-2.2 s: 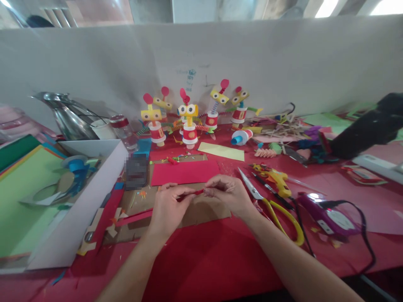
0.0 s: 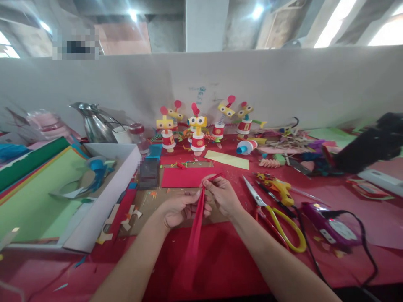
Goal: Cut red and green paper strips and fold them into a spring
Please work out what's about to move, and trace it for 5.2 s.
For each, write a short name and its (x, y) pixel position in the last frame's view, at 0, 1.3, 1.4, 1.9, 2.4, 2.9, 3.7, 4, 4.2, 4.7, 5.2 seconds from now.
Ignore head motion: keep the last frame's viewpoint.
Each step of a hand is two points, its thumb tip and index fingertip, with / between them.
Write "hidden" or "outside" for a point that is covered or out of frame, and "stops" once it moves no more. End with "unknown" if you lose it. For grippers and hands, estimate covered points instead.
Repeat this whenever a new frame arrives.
long red paper strip: (198, 222) (216, 178) (222, 172) (189, 208) (184, 214) (192, 188) (192, 175) (197, 182) stops
left hand: (203, 192)/(208, 201) (193, 195)/(191, 201) (182, 188)/(180, 194) (204, 195)/(201, 197) (202, 198)/(197, 200) (187, 194)/(186, 196) (178, 174)/(176, 170) unknown
right hand: (203, 181)/(203, 182) (238, 163)/(237, 167) (242, 161)/(242, 168) (197, 183)/(200, 192) (206, 178)/(206, 186) (236, 164)/(235, 168) (212, 174)/(211, 176) (201, 181)/(201, 183) (204, 180)/(204, 181) (204, 180)/(204, 181) (211, 177)/(214, 175)

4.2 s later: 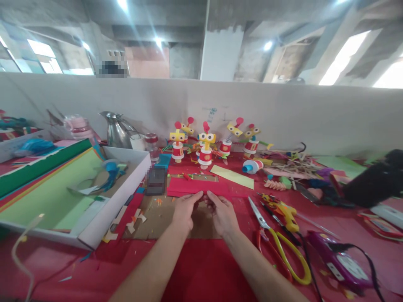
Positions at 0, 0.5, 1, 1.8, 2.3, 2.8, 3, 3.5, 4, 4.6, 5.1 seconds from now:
long red paper strip: (204, 193) (202, 192) (203, 191) (200, 194) (194, 188) (193, 197) (183, 208) (180, 198) (173, 203) (170, 214) (171, 215)
left hand: (201, 191)/(200, 194) (199, 191)/(197, 191) (195, 189)/(191, 188) (193, 188)/(188, 190) (175, 180)/(168, 187) (184, 190)/(188, 182) (200, 200)/(202, 205) (180, 185)/(182, 183) (186, 189)/(186, 191) (190, 195)/(188, 202) (188, 199)/(188, 204)
right hand: (208, 192)/(208, 194) (209, 192)/(209, 193) (215, 190)/(218, 189) (208, 192)/(208, 193) (214, 190)/(214, 191) (208, 193)/(206, 197) (203, 196)/(202, 200) (217, 191)/(214, 192) (202, 206)/(199, 204) (193, 214)/(189, 212) (198, 211)/(192, 207)

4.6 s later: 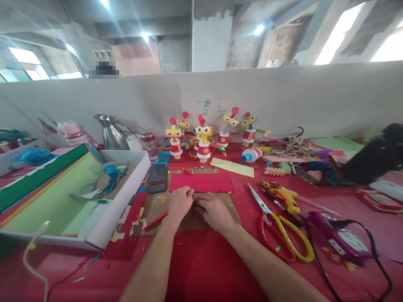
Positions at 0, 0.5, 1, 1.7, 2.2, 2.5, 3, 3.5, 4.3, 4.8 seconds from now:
long red paper strip: (174, 210) (175, 211) (174, 211) (185, 204) (188, 206) (192, 207) (195, 194) (200, 203) (198, 201) (203, 198)
left hand: (192, 190)/(191, 197) (191, 193)/(191, 199) (192, 194)/(191, 200) (196, 189)/(196, 199) (203, 194)/(202, 204) (207, 197)/(205, 205) (188, 195)/(184, 201) (204, 199)/(204, 205) (201, 194)/(200, 202) (204, 196)/(201, 204)

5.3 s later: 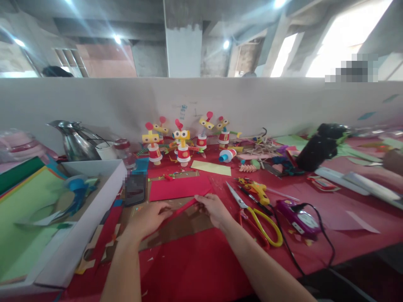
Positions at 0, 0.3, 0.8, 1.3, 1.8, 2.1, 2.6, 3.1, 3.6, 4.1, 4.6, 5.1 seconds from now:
long red paper strip: (178, 211) (171, 216) (172, 215) (170, 218) (171, 218) (169, 220) (168, 220) (163, 226) (163, 223) stops
yellow hot glue gun: (258, 189) (258, 189) (258, 189) (258, 189) (258, 189) (258, 189) (258, 189) (259, 189) (260, 179) (224, 202) (214, 205) (215, 202)
left hand: (172, 212)/(174, 212) (184, 208)/(191, 201) (189, 211)/(193, 202) (187, 210)/(192, 204) (186, 209)/(188, 208) stops
right hand: (194, 194)/(196, 201) (192, 197)/(194, 201) (198, 198)/(198, 197) (202, 198)/(199, 198) (204, 202)/(198, 202) (204, 204)/(197, 201) (204, 210)/(198, 207) (258, 193)/(266, 189) (253, 186)/(252, 185) (217, 207)/(218, 214) (210, 209)/(215, 223) (212, 207)/(216, 215)

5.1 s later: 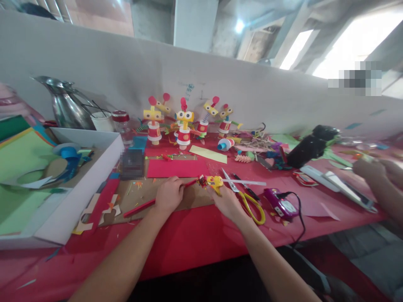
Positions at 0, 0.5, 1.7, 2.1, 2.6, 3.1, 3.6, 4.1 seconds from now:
long red paper strip: (162, 197) (162, 198) (157, 191) (163, 187) (158, 173) (156, 168) (163, 149) (204, 155)
yellow hot glue gun: (213, 182) (208, 183) (250, 174) (256, 172) stops
left hand: (182, 186)/(184, 186) (183, 186)/(185, 186) (175, 179)/(178, 180) (180, 175)/(181, 177) (172, 177)/(177, 176) (178, 179)/(182, 179) (185, 177)/(184, 179) (187, 182)/(183, 185)
right hand: (209, 187)/(211, 194) (204, 188)/(206, 194) (251, 167)/(257, 169) (185, 173)/(186, 176) (189, 178)/(189, 171) (189, 183)/(182, 183) (186, 179)/(182, 183) (188, 178)/(187, 185)

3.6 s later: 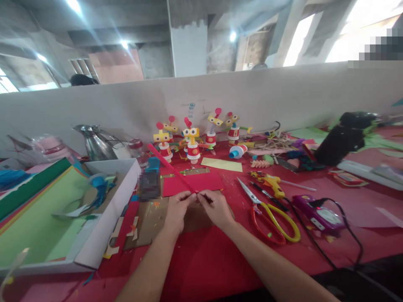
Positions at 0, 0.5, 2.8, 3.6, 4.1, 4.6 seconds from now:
long red paper strip: (173, 169) (213, 170) (198, 200) stops
yellow hot glue gun: (271, 181) (271, 181) hidden (213, 204) (210, 203) (217, 198)
left hand: (197, 195)/(198, 196) (200, 199)/(197, 203) (185, 210)/(186, 205) stops

